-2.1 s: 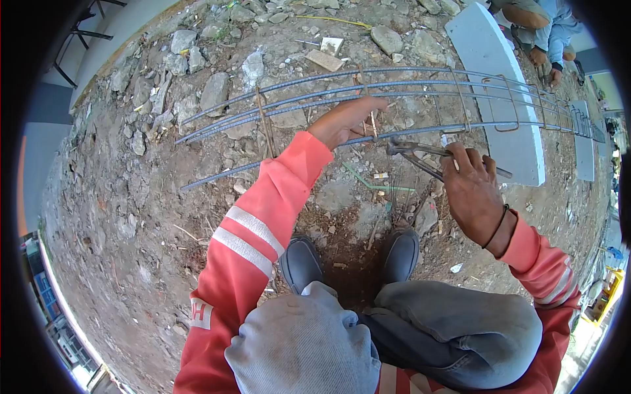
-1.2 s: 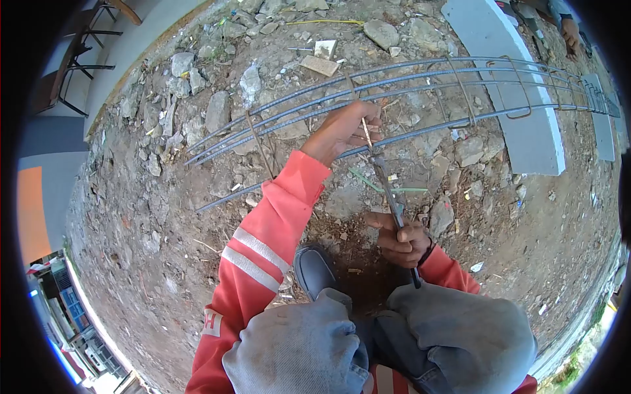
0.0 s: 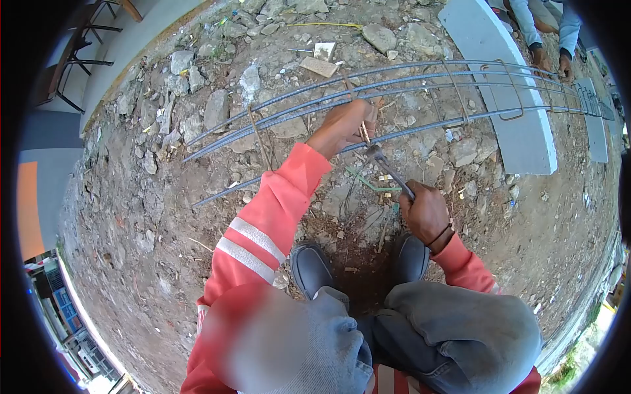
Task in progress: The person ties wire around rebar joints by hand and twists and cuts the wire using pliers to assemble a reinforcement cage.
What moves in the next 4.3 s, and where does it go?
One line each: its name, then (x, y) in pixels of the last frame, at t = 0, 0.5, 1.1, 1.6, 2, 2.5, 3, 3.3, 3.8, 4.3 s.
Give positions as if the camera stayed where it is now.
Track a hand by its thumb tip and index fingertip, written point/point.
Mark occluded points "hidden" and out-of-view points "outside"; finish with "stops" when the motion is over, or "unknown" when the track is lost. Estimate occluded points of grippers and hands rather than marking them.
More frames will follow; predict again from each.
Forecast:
long steel pincer pliers: (398, 179) (386, 187) (401, 182) (386, 190) (392, 191) (390, 192) (387, 203) (388, 205) (351, 229) (343, 225)
folded bunch of thin tie wire: (349, 197) (344, 192) (426, 150) (381, 177) (346, 197) hidden hidden hidden (394, 205) (404, 200)
left hand: (370, 111)/(370, 120) (366, 114)/(366, 120) (367, 112)/(367, 116) (367, 116)/(367, 118) (367, 113)/(368, 116) (368, 114)/(370, 119) (380, 97)/(368, 113) (363, 175)/(347, 150) (336, 177)/(328, 160) (396, 218)/(398, 180)
right hand: (404, 199)/(408, 193) (375, 212)/(388, 208) (415, 206)/(425, 194) (375, 225)/(382, 235) (395, 227)/(402, 212) (382, 223)/(403, 232) (392, 218)/(379, 220) (403, 247)/(388, 241) (366, 252)/(368, 243) (409, 195)/(409, 185)

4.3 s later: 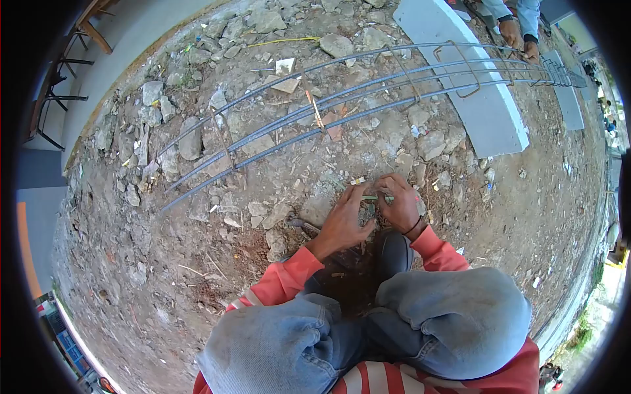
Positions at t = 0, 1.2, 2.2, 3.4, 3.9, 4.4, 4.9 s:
folded bunch of thin tie wire: (377, 200) (427, 186) (454, 132) (449, 136) (427, 128) (416, 113) (414, 117)
left hand: (371, 219)/(367, 182) (411, 122)/(427, 131) (427, 109)/(440, 120) (429, 86)/(411, 87) (425, 95)/(406, 98) (422, 101)/(404, 101) (418, 102)/(402, 101)
right hand: (381, 194)/(379, 185) (426, 203)/(422, 190) (457, 135)/(452, 115) (460, 137)/(456, 138) (425, 129)/(426, 127) (416, 114)/(421, 110) (416, 115)/(419, 112)

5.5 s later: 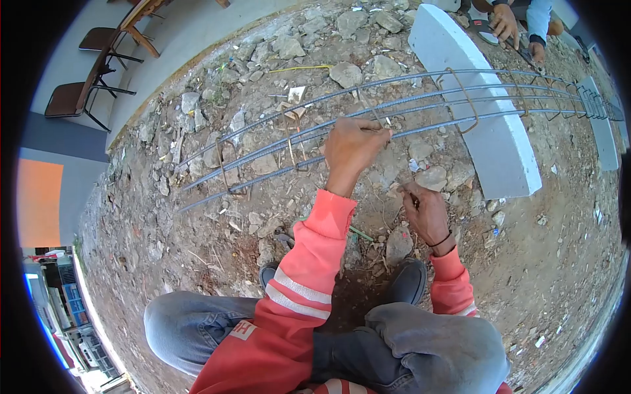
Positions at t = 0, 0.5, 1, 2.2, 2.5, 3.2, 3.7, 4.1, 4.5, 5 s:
folded bunch of thin tie wire: (402, 185) (394, 182) (399, 177) (391, 159) (392, 157) (393, 147) (394, 147) (392, 146) (391, 145) (390, 131)
right hand: (407, 194)/(402, 190) (398, 192)/(397, 190) (402, 187)/(403, 181) (393, 166)/(390, 161) (393, 168)/(390, 156) (392, 157)/(393, 148) (398, 155)/(397, 149) (401, 158)/(396, 153) (402, 156)/(399, 153) (399, 141)/(402, 138)

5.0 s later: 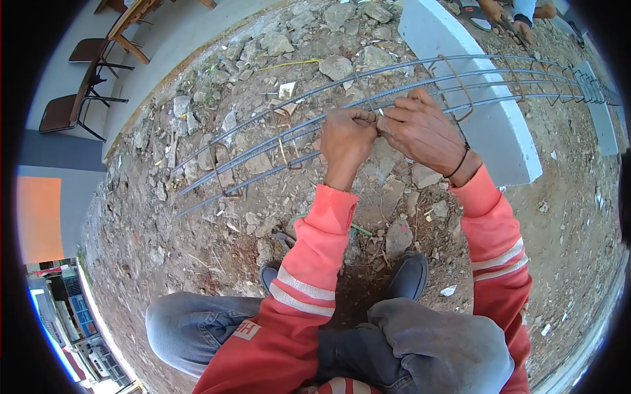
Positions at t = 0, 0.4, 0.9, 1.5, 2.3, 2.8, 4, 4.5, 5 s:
folded bunch of thin tie wire: (382, 122) (383, 127) (383, 120) (400, 115) (406, 109) (405, 108) (399, 112) (386, 137) (387, 142)
right hand: (391, 133)/(393, 129) (397, 138)/(399, 129) (384, 120)/(391, 115) (404, 140)/(396, 131) (382, 154)/(379, 122) (393, 146)/(387, 120) (416, 108)/(423, 99) (382, 144)/(374, 134) (390, 148)/(394, 142)

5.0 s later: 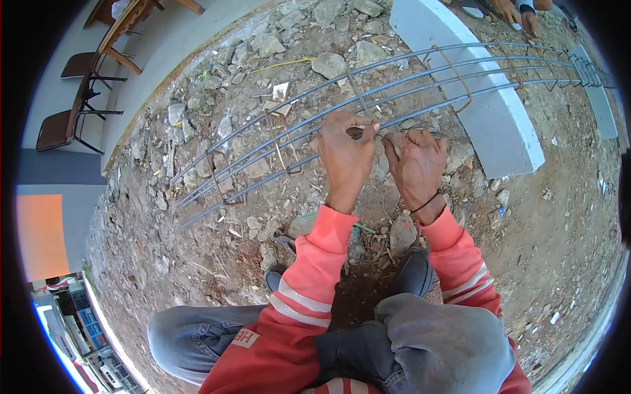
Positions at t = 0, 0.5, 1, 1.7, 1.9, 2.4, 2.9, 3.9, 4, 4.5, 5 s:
long steel pincer pliers: (287, 243) (287, 243) (287, 243) (287, 243) (287, 243) (287, 243) (287, 243) (287, 243) (287, 243) (287, 243) (301, 242)
folded bunch of thin tie wire: (385, 138) (390, 146) (395, 152) (394, 126) (398, 143) (411, 147) (409, 137) stops
left hand: (374, 126)/(368, 123) (372, 138)/(374, 129) (370, 140)/(374, 133) (382, 140)/(374, 134) (385, 143)/(375, 136) (384, 138)/(367, 119) (361, 96)/(329, 113) (371, 94)/(367, 110) (370, 91)/(362, 109) (376, 83)/(353, 91) (367, 85)/(363, 92)
right hand: (389, 144)/(392, 138) (390, 144)/(394, 142) (395, 154)/(403, 153) (391, 119)/(400, 114) (389, 127)/(402, 120) (403, 129)/(423, 141) (417, 108)/(427, 94) (375, 126)/(388, 119) (374, 125)/(388, 119) (376, 130)/(388, 125) (364, 228)/(366, 218)

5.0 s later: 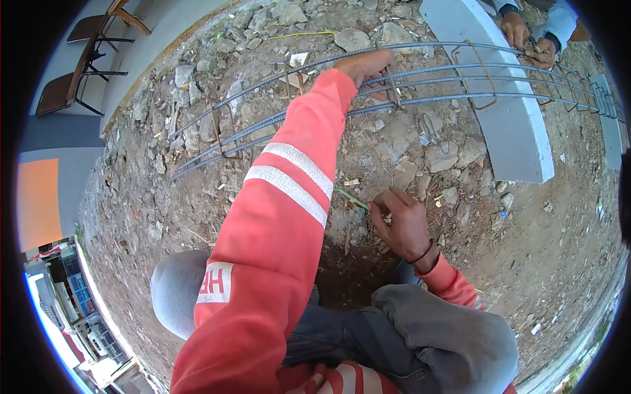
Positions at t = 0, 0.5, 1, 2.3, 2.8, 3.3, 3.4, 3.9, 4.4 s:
long steel pincer pliers: (302, 219) (320, 219) (342, 218) (438, 114) (423, 120) (421, 143) (432, 135) (401, 161) (425, 131)
folded bunch of thin tie wire: (432, 131) (432, 131) (432, 131) hidden hidden (410, 131) (417, 135) hidden hidden
left hand: (396, 67)/(390, 73) (404, 66)/(397, 71) (402, 65)/(393, 67) (404, 59)/(395, 68) (395, 62)/(392, 72) (399, 66)/(395, 75) (398, 63)/(395, 71) (396, 63)/(389, 78) (406, 54)/(396, 68)
right hand: (375, 211)/(379, 202) (300, 237)/(306, 220) (351, 240)/(351, 212) (475, 125)/(463, 122) (463, 131)/(448, 113) (447, 159)/(449, 140) (458, 153)/(459, 127) (427, 202)/(444, 166) (491, 159)/(483, 140)

